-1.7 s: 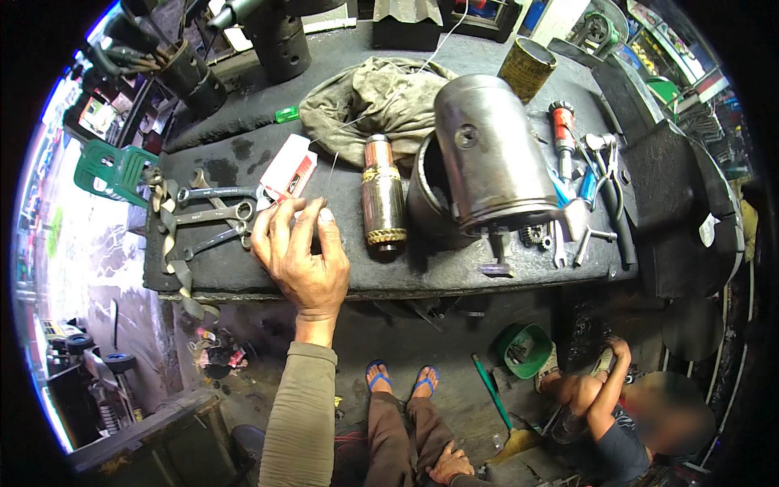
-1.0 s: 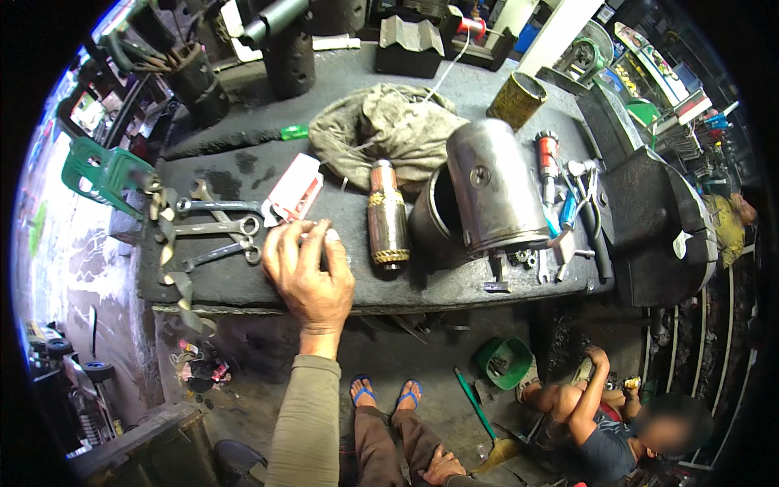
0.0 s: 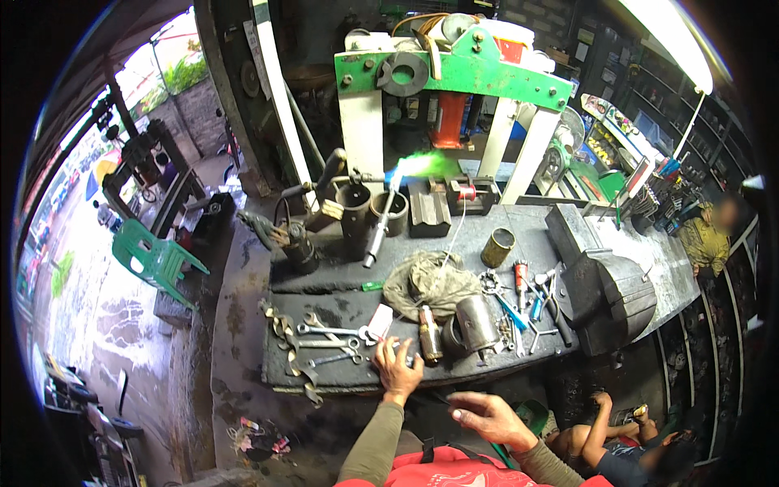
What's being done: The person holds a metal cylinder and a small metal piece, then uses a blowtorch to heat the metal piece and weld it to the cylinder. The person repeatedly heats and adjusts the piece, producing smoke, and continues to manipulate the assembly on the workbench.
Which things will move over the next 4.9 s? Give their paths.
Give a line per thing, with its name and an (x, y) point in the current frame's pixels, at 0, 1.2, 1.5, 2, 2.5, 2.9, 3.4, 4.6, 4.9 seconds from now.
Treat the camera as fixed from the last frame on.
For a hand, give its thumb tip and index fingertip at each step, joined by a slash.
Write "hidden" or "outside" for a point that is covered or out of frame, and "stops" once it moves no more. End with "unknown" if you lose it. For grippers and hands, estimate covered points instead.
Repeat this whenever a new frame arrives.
large soldering iron with dark handle: (382, 223) (390, 204) (390, 203) (390, 203) (390, 207) (421, 206) (437, 212) stops
left hand: (416, 357)/(410, 340) (299, 173)/(297, 164) (297, 187)/(295, 180) (304, 188)/(302, 185) stops
right hand: (455, 412)/(452, 398) (371, 225)/(372, 238) (372, 225)/(372, 238) (373, 226)/(372, 239) (371, 229)/(371, 243) (419, 244)/(432, 240) (450, 244)/(456, 237) stops

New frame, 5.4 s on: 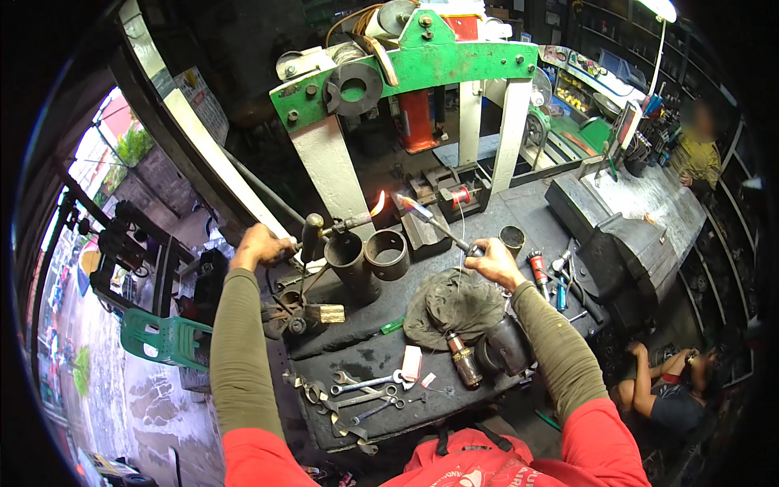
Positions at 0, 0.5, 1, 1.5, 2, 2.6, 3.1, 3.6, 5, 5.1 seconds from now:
large soldering iron with dark handle: (446, 231) (535, 222) (534, 217) (545, 220) (596, 315) (590, 393) (594, 395) (591, 355) (572, 348) (573, 347)
thin silver solder wire: (457, 282) (457, 282) (457, 282) (457, 282) (457, 282) (457, 282) (454, 329) (504, 368) (509, 360) (509, 360)
left hand: (288, 240)/(277, 246) (346, 393)/(341, 382) (443, 413)/(444, 394) (442, 405)/(442, 398) (440, 399)/(439, 394) (445, 387)/(435, 375) (457, 396)/(452, 391) (506, 393)/(501, 387) (509, 377)/(503, 373) (509, 377)/(503, 373)
right hand: (468, 264)/(472, 255) (569, 228)/(572, 212) (560, 211)/(558, 199) (576, 227)/(580, 221) (614, 356)/(610, 333) (607, 429)/(603, 411) (614, 423)/(609, 404) (625, 370)/(625, 351) (619, 352)/(607, 337) (619, 351)/(608, 337)

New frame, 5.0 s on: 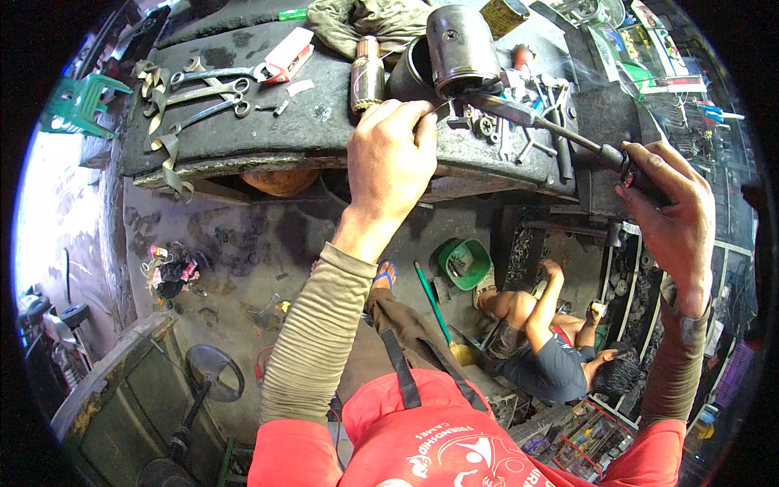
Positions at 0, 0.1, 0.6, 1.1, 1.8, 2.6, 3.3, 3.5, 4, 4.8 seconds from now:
thin silver solder wire: (439, 107) (441, 106) (441, 105) (445, 103) (427, 104) (349, 117) stops
left hand: (432, 119)/(425, 108) (432, 118)/(425, 108) (434, 115)/(429, 108) (441, 114)/(434, 106) (418, 114)/(414, 103) (478, 139)/(451, 126) (474, 127)/(452, 119) stops
right hand: (630, 191)/(628, 148) (630, 192)/(629, 148) (632, 192)/(631, 146) (635, 193)/(632, 147) (636, 193)/(632, 144) (641, 194)/(635, 148) (644, 187)/(638, 139) (646, 188)/(637, 140) (647, 187)/(640, 142) (640, 190)/(634, 147)

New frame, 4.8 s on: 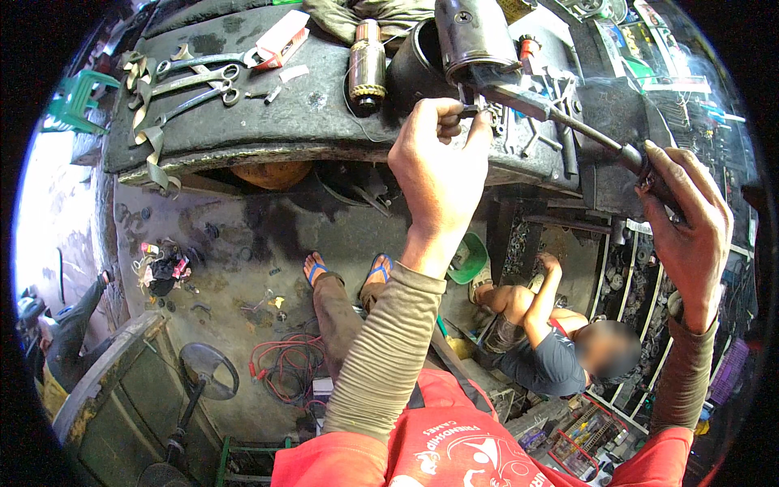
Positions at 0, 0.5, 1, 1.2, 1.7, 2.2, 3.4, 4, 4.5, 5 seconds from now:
large soldering iron with dark handle: (572, 123) (573, 124) (572, 124) (571, 125) (572, 125) (574, 127) (569, 134) (568, 134) (575, 136) (525, 246)
thin silver solder wire: (347, 103) (347, 103) (347, 103) (347, 103) (347, 103) (347, 103) (347, 103) (348, 103) (344, 96) (428, 87)
left hand: (481, 119)/(459, 113) (482, 118)/(460, 112) (488, 110)/(460, 105) (485, 111)/(459, 104) (484, 110)/(458, 103) (485, 111)/(462, 103) (351, 147)/(346, 124) (371, 148)/(375, 134) (365, 143)/(367, 134) (374, 94)/(387, 84)
right hand: (655, 191)/(653, 147) (656, 199)/(651, 149) (653, 200)/(649, 151) (653, 200)/(649, 152) (655, 201)/(650, 154) (652, 199)/(649, 153) (640, 210)/(641, 167) (642, 210)/(643, 165) (639, 215)/(645, 175) (518, 312)/(521, 284)

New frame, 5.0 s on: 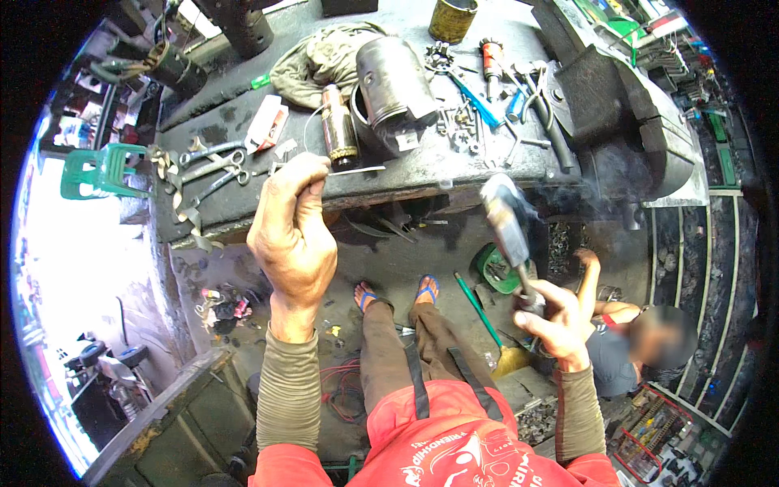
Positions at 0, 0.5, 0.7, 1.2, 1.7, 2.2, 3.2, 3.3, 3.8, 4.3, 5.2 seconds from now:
large soldering iron with dark handle: (517, 256) (470, 248) (470, 245) (473, 250) (469, 250) (471, 247) (476, 246) (475, 246) (476, 247) (497, 251) (541, 265)
thin silver solder wire: (331, 173) (391, 177) (397, 177) (393, 176) (381, 148) (375, 138) (368, 137) (368, 137) (371, 134) (380, 28) (380, 28)
left hand: (316, 177)/(320, 169) (375, 180)/(401, 159) (373, 186)/(412, 159) (379, 186)/(415, 160) (396, 196)/(437, 172) (414, 196)/(455, 172) (424, 181)/(461, 170) (424, 184)/(463, 171) (434, 196)/(477, 173) (306, 175)/(339, 151) (672, 103)/(666, 100)
right hand: (515, 322)/(521, 293) (488, 290)/(488, 275) (488, 287)/(487, 271) (490, 292)/(486, 274) (490, 292)/(485, 272) (489, 289)/(486, 269) (491, 286)/(488, 269) (491, 286)/(489, 269) (491, 287)/(488, 268) (507, 287)/(504, 267) (540, 303)/(542, 288)

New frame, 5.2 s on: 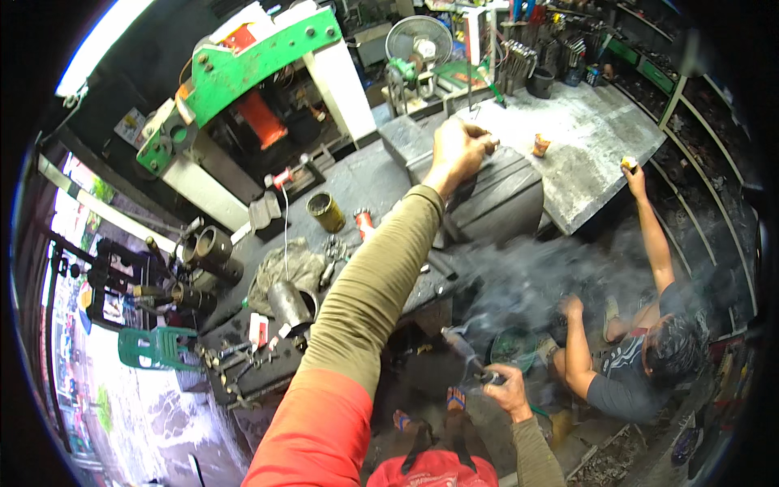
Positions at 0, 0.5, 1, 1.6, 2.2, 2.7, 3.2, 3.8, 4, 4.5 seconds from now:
large soldering iron with dark handle: (472, 358) (435, 345) (387, 367) (375, 377) (372, 375) (375, 375) (376, 374) (374, 377) stops
short white cigarette-like stick: (492, 142) (295, 334) (248, 398) (253, 402) (257, 397) (257, 399) (255, 400) (254, 402) (252, 402) (259, 405)
left hand: (493, 141)/(490, 143) (308, 330)/(313, 316) (268, 393)/(267, 373) (278, 404)/(262, 390) (281, 401)/(267, 388) (283, 402)/(268, 390) (281, 401)/(268, 390) (276, 405)/(264, 388) (263, 398)/(264, 378) (262, 395)/(274, 380)
right hand: (482, 388)/(482, 375) (449, 377)/(447, 367) (406, 401)/(401, 391) (394, 408)/(390, 399) (393, 407)/(388, 399) (397, 407)/(391, 397) stops

